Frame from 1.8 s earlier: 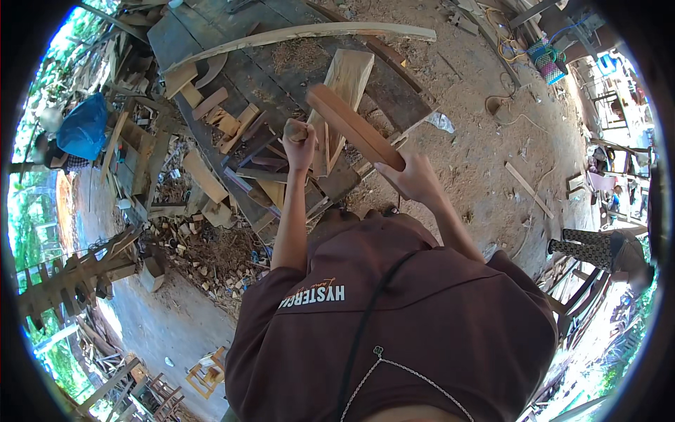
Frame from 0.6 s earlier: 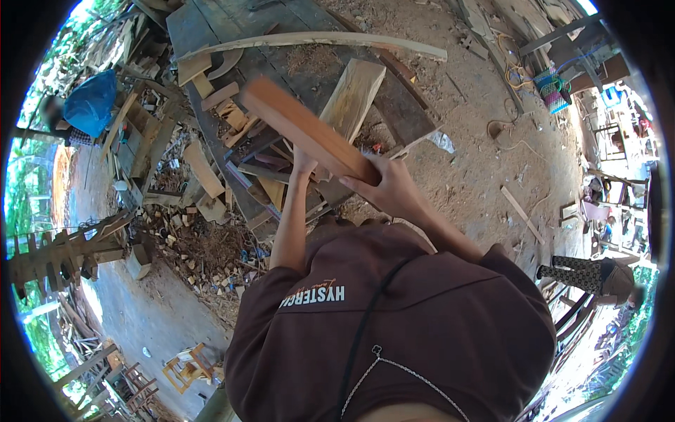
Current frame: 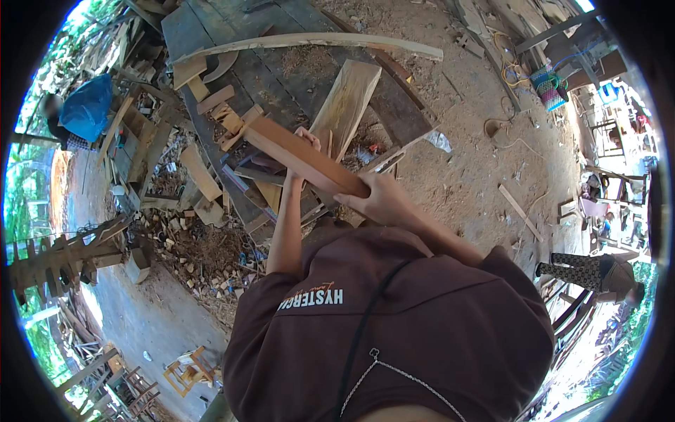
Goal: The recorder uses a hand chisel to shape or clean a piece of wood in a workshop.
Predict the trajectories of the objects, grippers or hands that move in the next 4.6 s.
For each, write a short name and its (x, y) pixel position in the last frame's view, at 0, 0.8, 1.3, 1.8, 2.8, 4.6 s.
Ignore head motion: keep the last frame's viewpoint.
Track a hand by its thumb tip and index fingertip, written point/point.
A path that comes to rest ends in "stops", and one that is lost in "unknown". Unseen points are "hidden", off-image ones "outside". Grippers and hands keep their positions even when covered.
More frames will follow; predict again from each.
wooden-handled chisel: hidden hidden (294, 169) (293, 184) (294, 152) (310, 138)
long reddish wooden striking block: (310, 164) (320, 134) (395, 117) (382, 149) (381, 149) (375, 161)
left hand: (319, 140)/(314, 143) (316, 151)/(314, 143) (309, 162)/(304, 161) (282, 194)/(280, 189) (304, 140)/(302, 140) (326, 133)/(322, 126)
right hand: (346, 204)/(358, 196) (348, 197)/(353, 187) (401, 150)/(396, 159) (390, 178)/(399, 187) (391, 181)/(404, 187) (390, 203)/(400, 193)

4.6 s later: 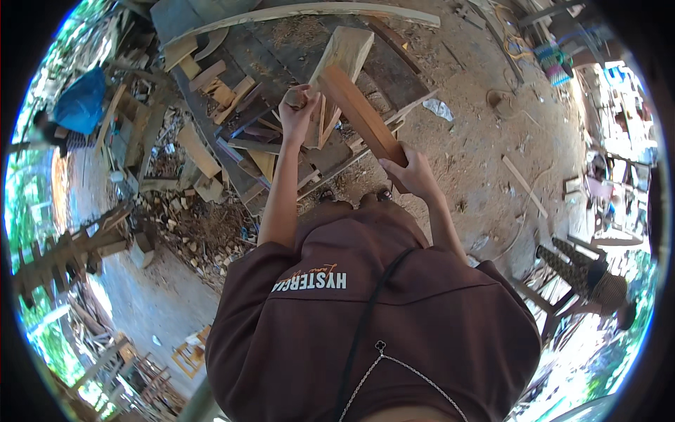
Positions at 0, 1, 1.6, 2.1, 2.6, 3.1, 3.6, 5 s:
wooden-handled chisel: (298, 101) (290, 103) (292, 104) (299, 106) (305, 108) (305, 110) (304, 112) (311, 111)
long reddish wooden striking block: (366, 121) (344, 109) (341, 85) (306, 112) (328, 101) (318, 139) (329, 128) (333, 118)
left hand: (315, 95)/(311, 89) (307, 92)/(304, 106) (309, 96)/(307, 107) (318, 106)/(320, 103) (320, 103)/(318, 105) (325, 102)/(320, 108) (325, 107)/(320, 98) (325, 106)/(326, 108)
right hand: (384, 163)/(394, 154) (356, 155)/(373, 148) (340, 156)/(359, 141) (323, 171)/(343, 162) (333, 174)/(346, 166) (333, 175)/(345, 163) (332, 185)/(334, 174) (342, 158)/(356, 158)

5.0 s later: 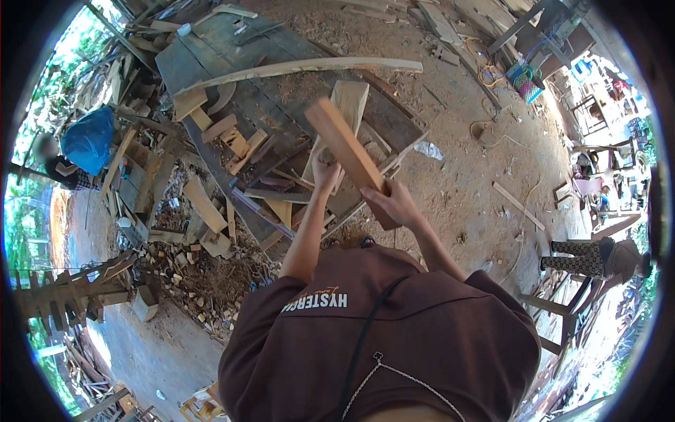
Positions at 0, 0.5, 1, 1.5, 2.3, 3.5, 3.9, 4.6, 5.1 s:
wooden-handled chisel: (328, 158) (331, 162) (297, 149) (312, 139) (302, 137) (308, 141) (319, 142) (328, 137) (321, 140)
long reddish wooden striking block: (353, 160) (366, 175) (382, 167) (384, 176) (387, 174) (390, 178) (390, 178) (359, 155) (362, 148)
left hand: (341, 153)/(341, 154) (344, 161)/(341, 163) (313, 136)/(311, 144) (321, 140)/(311, 132) (320, 129)/(309, 135) (323, 133)/(312, 136) (328, 135)/(320, 138) (332, 135)/(328, 132) (328, 132)/(326, 135)
right hand: (366, 193)/(374, 195) (371, 201)/(378, 201) (385, 193)/(391, 198) (388, 202)/(398, 204) (389, 200)/(400, 203) (392, 203)/(401, 207) (394, 201)/(402, 204) (370, 187)/(381, 182) (370, 178)/(382, 174)

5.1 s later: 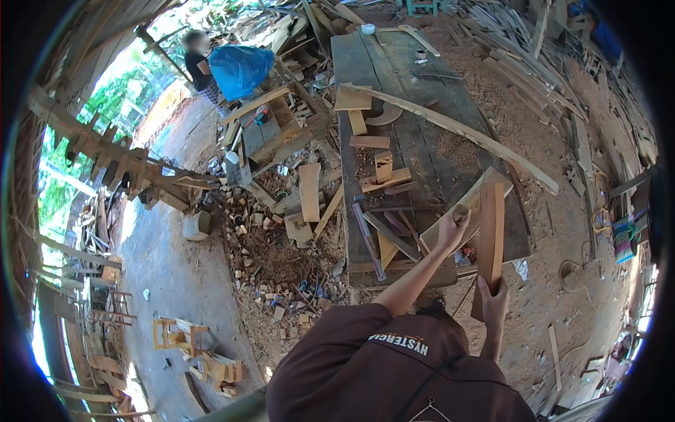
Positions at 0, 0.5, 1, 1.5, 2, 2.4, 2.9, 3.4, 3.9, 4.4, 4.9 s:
wooden-handled chisel: (459, 216) (462, 218) (466, 212) (460, 212) (450, 204) (452, 204) (453, 203) (458, 200) (458, 203) (459, 206) (454, 209)
long reddish wooden striking block: (490, 248) (493, 230) (496, 214) (505, 211) (498, 223) (502, 228) (499, 231) (497, 212) (502, 205) (497, 214) (523, 233)
right hand: (483, 277)/(491, 278) (497, 258)/(502, 253) (498, 244)/(503, 242) (506, 243)/(510, 243) (500, 253)/(505, 249) (501, 257)/(506, 255) (503, 259)/(511, 256) (501, 240)/(505, 239) (503, 233)/(501, 233) (497, 245)/(497, 247) (514, 263)/(507, 261)

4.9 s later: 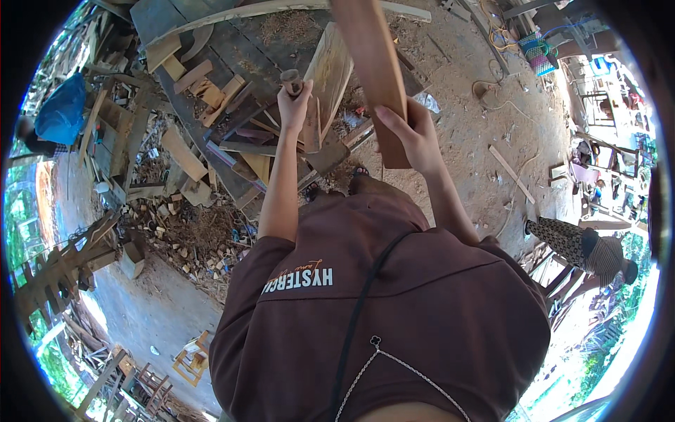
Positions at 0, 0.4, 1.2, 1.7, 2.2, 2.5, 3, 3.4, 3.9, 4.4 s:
wooden-handled chisel: (294, 87) (267, 95) (271, 106) (271, 106) (278, 101) (286, 103) (290, 105) (289, 112) (291, 113) (278, 107)
long reddish wooden striking block: (378, 72) (375, 130) (375, 126) (371, 127) (368, 124) (366, 121) (347, 70) (315, 96) (320, 103) (349, 127)
left hand: (309, 84)/(306, 90) (283, 88)/(280, 89) (286, 105)/(277, 99) (285, 104)/(277, 100) (294, 102)/(284, 98) (302, 104)/(291, 98) (308, 109)/(297, 103) (306, 109)/(298, 100) (307, 111)/(297, 106) (291, 94)/(289, 102)
right hand: (381, 114)/(377, 113) (378, 154)/(391, 159) (377, 154)/(391, 160) (375, 155)/(390, 160) (373, 152)/(388, 156) (372, 152)/(386, 155) (359, 146)/(370, 132) (344, 148)/(360, 139) (342, 145)/(361, 140) (355, 142)/(369, 144)

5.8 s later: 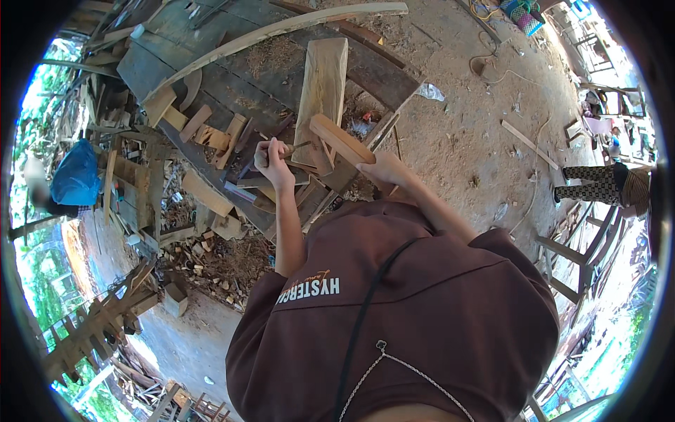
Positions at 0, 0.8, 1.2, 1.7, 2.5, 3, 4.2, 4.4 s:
wooden-handled chisel: (278, 152) (280, 150) (283, 127) (289, 116) (271, 137) (259, 152) (241, 201) (247, 206)
long reddish wooden striking block: (350, 149) (351, 149) (350, 148) (313, 96) (322, 127) (365, 145) hidden hidden
small reddish wood workpiece: (321, 154) (321, 154) (321, 154) (321, 154) (321, 154) (321, 154) (254, 187) (266, 182)
left hand: (274, 140)/(273, 150) (277, 134)/(277, 145) (288, 113)/(286, 123) (300, 106)/(299, 115) (308, 112)/(305, 124) (273, 138)/(273, 148) (257, 195)/(249, 210) (258, 194)/(255, 206)
right hand: (360, 167)/(373, 163) (361, 167)/(375, 164) (362, 167)/(375, 165) (347, 147)/(359, 137) (350, 151)/(359, 148) (377, 166)/(390, 167) (430, 228)/(437, 230) (424, 221)/(431, 224)

